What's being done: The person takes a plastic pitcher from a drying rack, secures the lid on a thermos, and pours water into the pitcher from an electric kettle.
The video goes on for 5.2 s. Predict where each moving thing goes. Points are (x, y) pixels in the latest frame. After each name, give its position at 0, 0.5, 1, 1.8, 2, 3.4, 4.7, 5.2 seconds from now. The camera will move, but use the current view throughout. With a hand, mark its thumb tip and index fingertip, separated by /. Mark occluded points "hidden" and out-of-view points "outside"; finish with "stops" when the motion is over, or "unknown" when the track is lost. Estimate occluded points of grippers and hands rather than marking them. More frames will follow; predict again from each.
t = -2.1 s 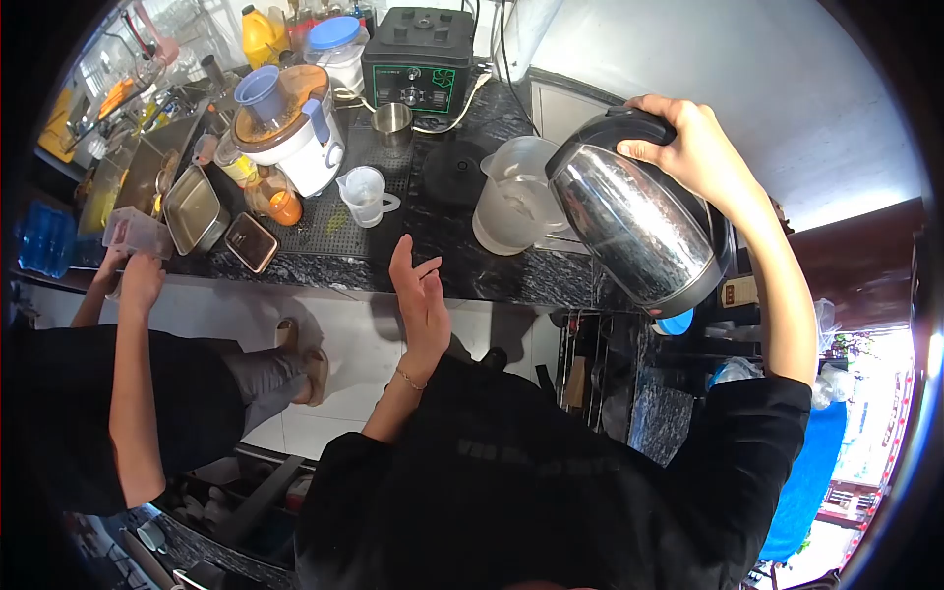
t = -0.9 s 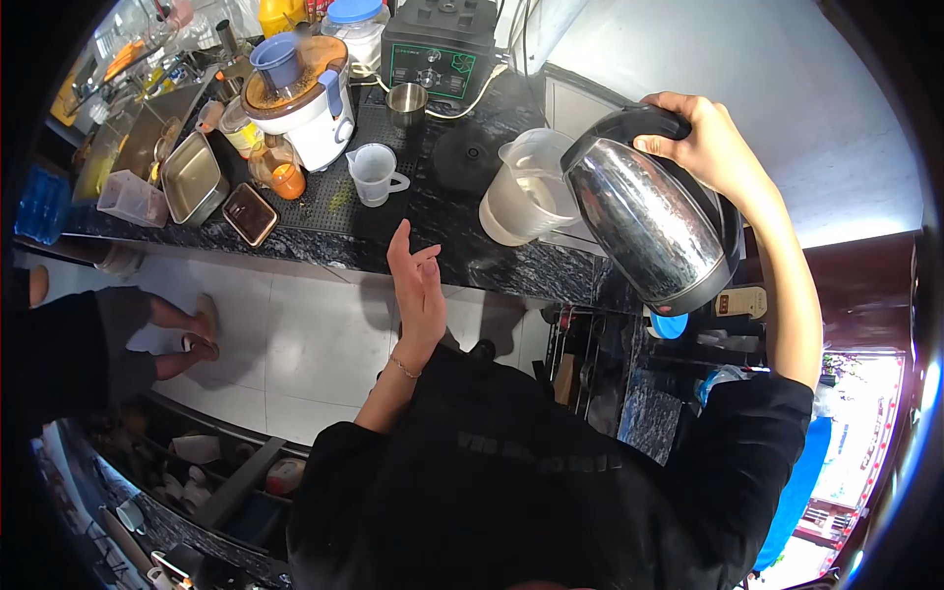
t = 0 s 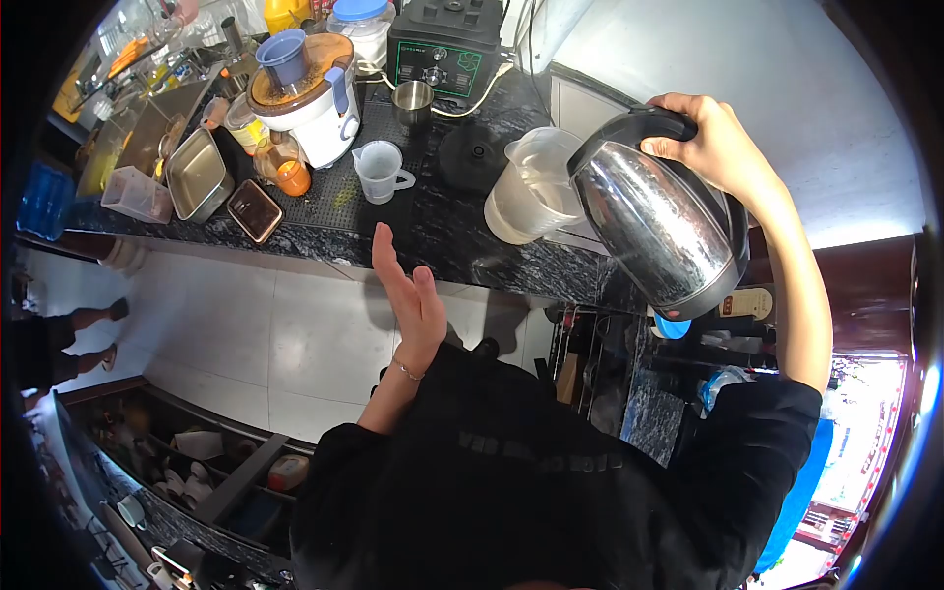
steel electric kettle with black handle: (659, 214) (658, 215) (658, 213) (662, 209) (663, 206) (660, 188) (661, 183) (662, 180)
right hand: (654, 148)/(657, 114) (655, 150)/(655, 116) (651, 150)/(650, 113) (650, 136)/(651, 99) (648, 130)/(644, 89) (622, 90)/(638, 97) (612, 92)/(640, 96) (611, 92)/(632, 94)

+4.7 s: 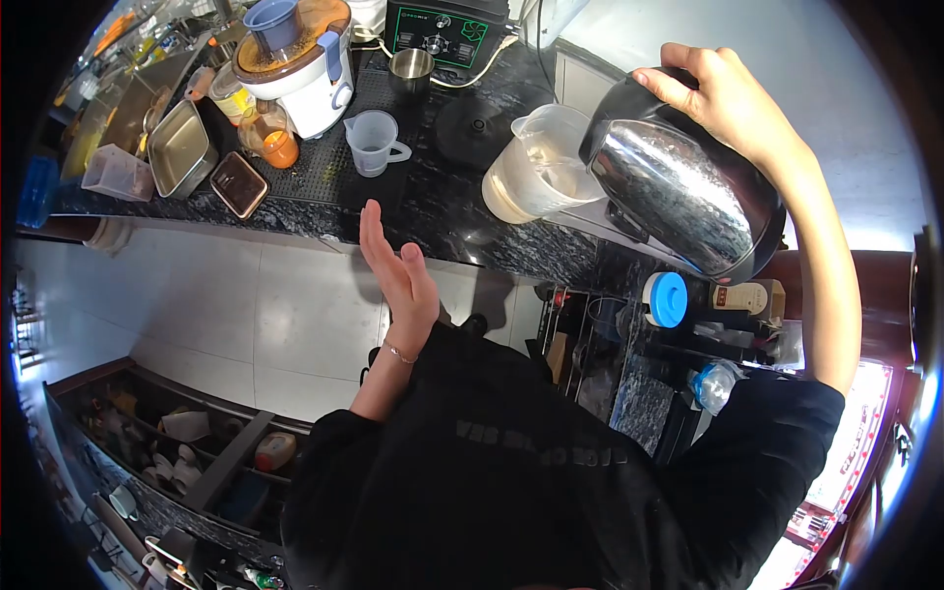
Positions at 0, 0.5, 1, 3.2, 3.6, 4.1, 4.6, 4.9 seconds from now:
steel electric kettle with black handle: (683, 177) (685, 174) (683, 162) (685, 151) (686, 148) (686, 149) (679, 154) (673, 161)
right hand: (642, 75)/(668, 82) (640, 76)/(659, 80) (635, 67)/(656, 67) (625, 75)/(648, 63) (625, 73)/(648, 62) (625, 70)/(645, 62) (617, 80)/(639, 67) (609, 89)/(635, 75)

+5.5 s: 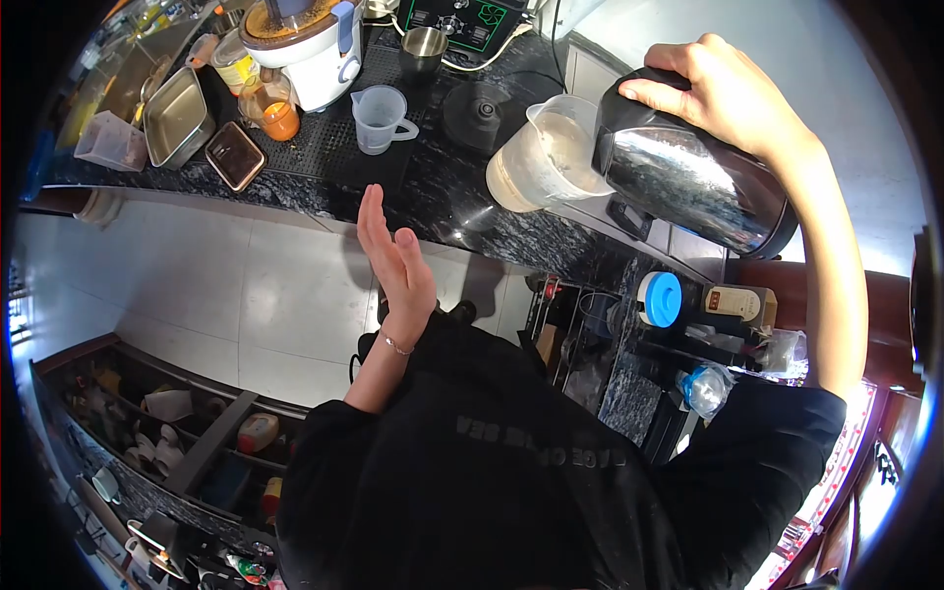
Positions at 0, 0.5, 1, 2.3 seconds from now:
right hand: (628, 89)/(656, 77) (622, 85)/(647, 70) (628, 80)/(653, 66) (608, 81)/(637, 69)

